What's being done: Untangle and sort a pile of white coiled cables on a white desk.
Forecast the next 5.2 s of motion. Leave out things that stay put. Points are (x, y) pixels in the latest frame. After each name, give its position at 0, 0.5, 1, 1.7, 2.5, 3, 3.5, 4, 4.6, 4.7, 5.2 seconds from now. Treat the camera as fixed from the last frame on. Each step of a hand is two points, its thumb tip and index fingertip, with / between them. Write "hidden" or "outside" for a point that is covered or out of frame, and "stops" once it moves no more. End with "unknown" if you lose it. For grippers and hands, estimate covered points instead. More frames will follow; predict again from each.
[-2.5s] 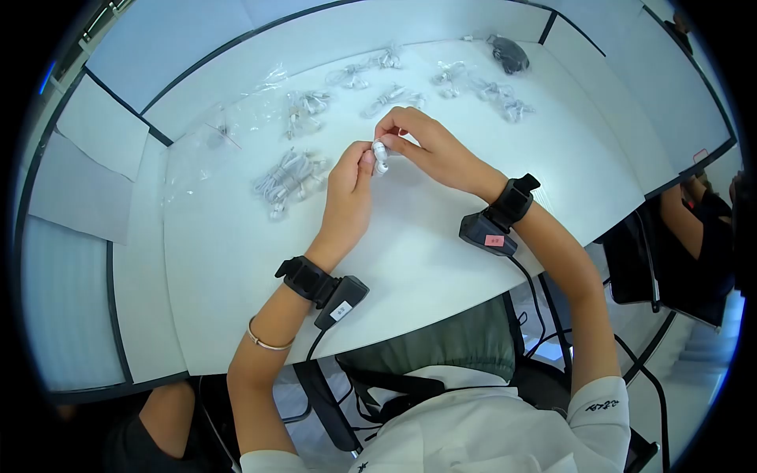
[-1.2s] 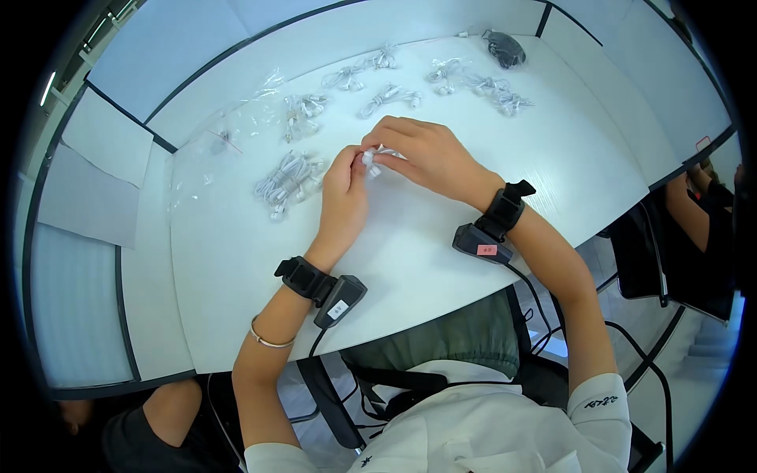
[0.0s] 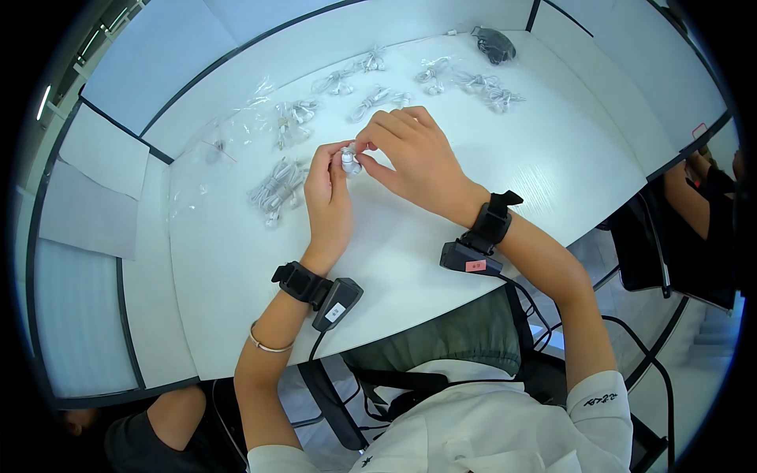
white coiled earphone cable: (350, 156) (347, 153) (351, 153) (354, 150) (354, 145) (352, 141) (348, 140) (349, 142) (354, 143) (352, 144) (350, 148)
left hand: (337, 156)/(351, 147) (334, 158)/(347, 143) (341, 161)/(350, 147) (344, 163)/(349, 146) (349, 156)/(342, 144) (348, 155)/(344, 132) (344, 156)/(344, 129) (344, 155)/(340, 143) (352, 156)/(346, 150) (352, 158)/(347, 150) (348, 159)/(341, 146)
right hand: (367, 155)/(368, 149) (361, 165)/(360, 159) (367, 163)/(370, 159) (366, 158)/(367, 158) (353, 160)/(361, 154) (358, 163)/(366, 153) (357, 171)/(369, 159) (360, 164)/(360, 154) (360, 156)/(361, 148) stops

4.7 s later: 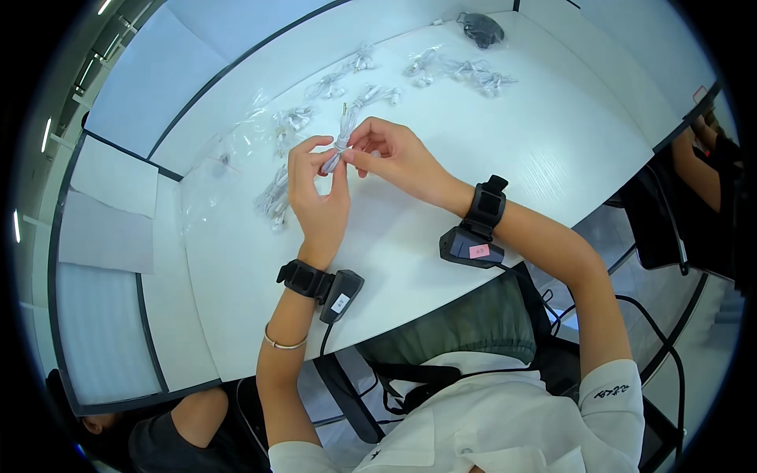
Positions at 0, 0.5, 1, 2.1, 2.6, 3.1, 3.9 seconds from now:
white coiled earphone cable: (339, 145) (340, 149) (341, 148) (350, 162) (373, 156) (379, 164) (380, 165)
left hand: (342, 159)/(335, 152) (339, 161)/(330, 149) (335, 162)/(328, 146) (344, 176)/(334, 162) (366, 163)/(357, 155) (375, 182)/(364, 164) (376, 181)/(366, 163)
right hand: (349, 155)/(350, 150) (348, 157)/(347, 153) (348, 162)/(346, 153) (362, 171)/(350, 155) (387, 167)/(372, 154) (390, 172)/(373, 156) (391, 176)/(376, 158)

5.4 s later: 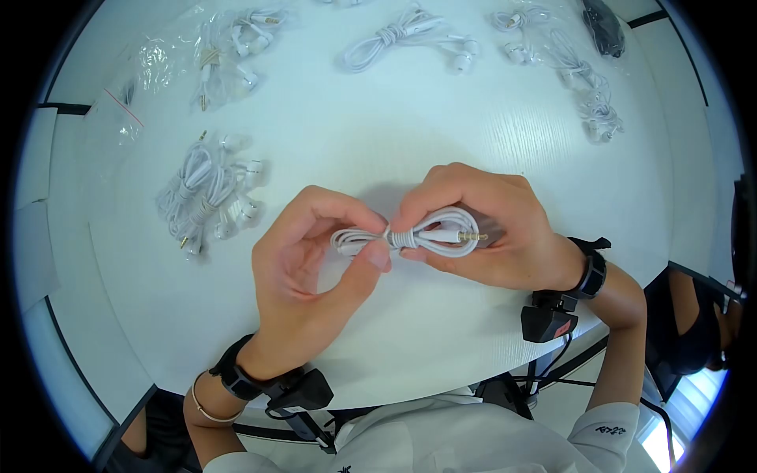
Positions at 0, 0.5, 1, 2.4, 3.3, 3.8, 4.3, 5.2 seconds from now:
white coiled earphone cable: (401, 238) (402, 239) (400, 235) (411, 229) (408, 229) (406, 229) (407, 227) (387, 211)
left hand: (381, 255)/(375, 222) (383, 255)/(378, 225) (377, 247)/(371, 212) (383, 254)/(381, 216) (372, 238)/(368, 216) (381, 240)/(379, 214) (386, 249)/(385, 212) (367, 230)/(347, 209)
right hand: (425, 251)/(406, 227) (422, 251)/(409, 218) (423, 245)/(405, 218) (418, 252)/(405, 214) (420, 251)/(404, 213) (419, 245)/(406, 208) (416, 248)/(410, 206) (413, 231)/(412, 194)

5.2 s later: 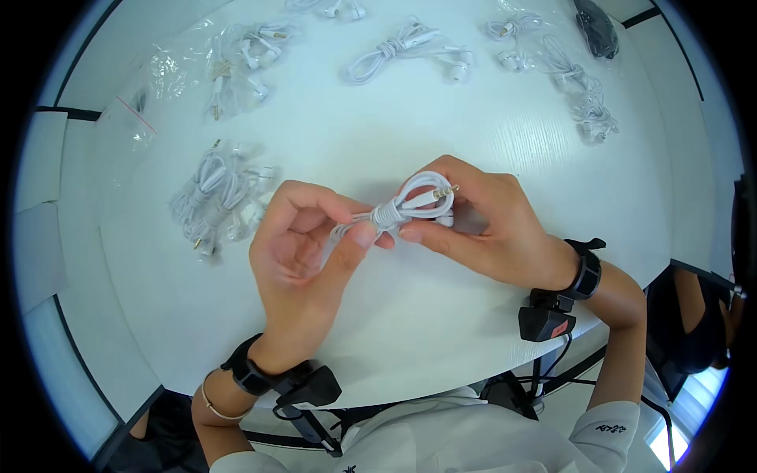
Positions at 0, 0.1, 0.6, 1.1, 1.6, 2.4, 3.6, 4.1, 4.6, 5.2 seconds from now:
white coiled earphone cable: (387, 215) (384, 214) (382, 214) (391, 208) (387, 206) (392, 211) (411, 225) (419, 231) (410, 227) (411, 228)
left hand: (369, 233)/(350, 214) (368, 229)/(341, 214) (364, 221)/(327, 220) (377, 227)/(365, 200) (375, 223)/(375, 186) (383, 233)/(375, 202) (381, 247)/(386, 230) (395, 250)/(400, 225) (389, 246)/(387, 221) (391, 249)/(391, 221)
right hand: (412, 234)/(410, 199) (411, 233)/(411, 203) (417, 235)/(409, 209) (412, 229)/(420, 205) (414, 222)/(417, 202) (420, 222)/(421, 212) (413, 252)/(406, 205) (415, 255)/(409, 219) (416, 250)/(413, 208) (417, 249)/(410, 213)

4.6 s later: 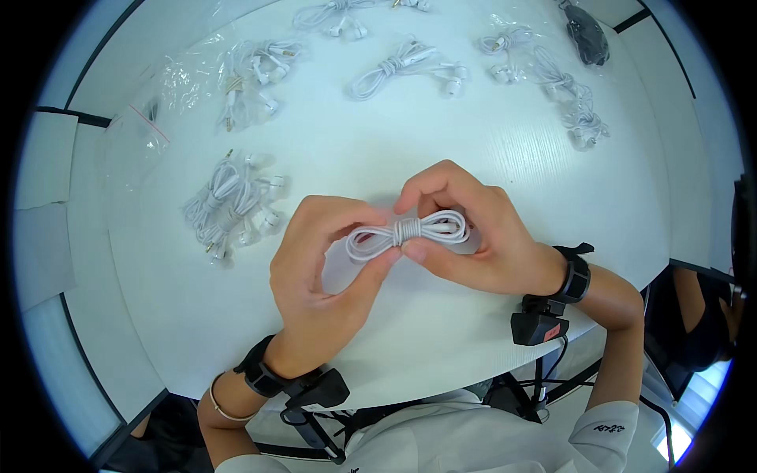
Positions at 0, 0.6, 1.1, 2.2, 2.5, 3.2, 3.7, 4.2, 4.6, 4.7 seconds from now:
white coiled earphone cable: (407, 231) (408, 232) (401, 232) (401, 239) (402, 245) (401, 248) (400, 253) (398, 260) (395, 269) (394, 272)
left hand: (388, 249)/(385, 225) (390, 252)/(389, 225) (390, 249)/(384, 223) (380, 247)/(377, 238) (382, 249)/(376, 238) (379, 240)/(388, 222) (372, 248)/(385, 237) (382, 243)/(385, 240) (381, 253)/(391, 241) (381, 254)/(391, 242)
right hand: (412, 252)/(409, 214) (414, 251)/(406, 217) (414, 249)/(405, 217) (424, 253)/(417, 253) (424, 255)/(417, 261) (425, 260)/(436, 273) (421, 261)/(431, 277) (416, 265)/(427, 283) (415, 274)/(422, 290) (414, 276)/(419, 290)

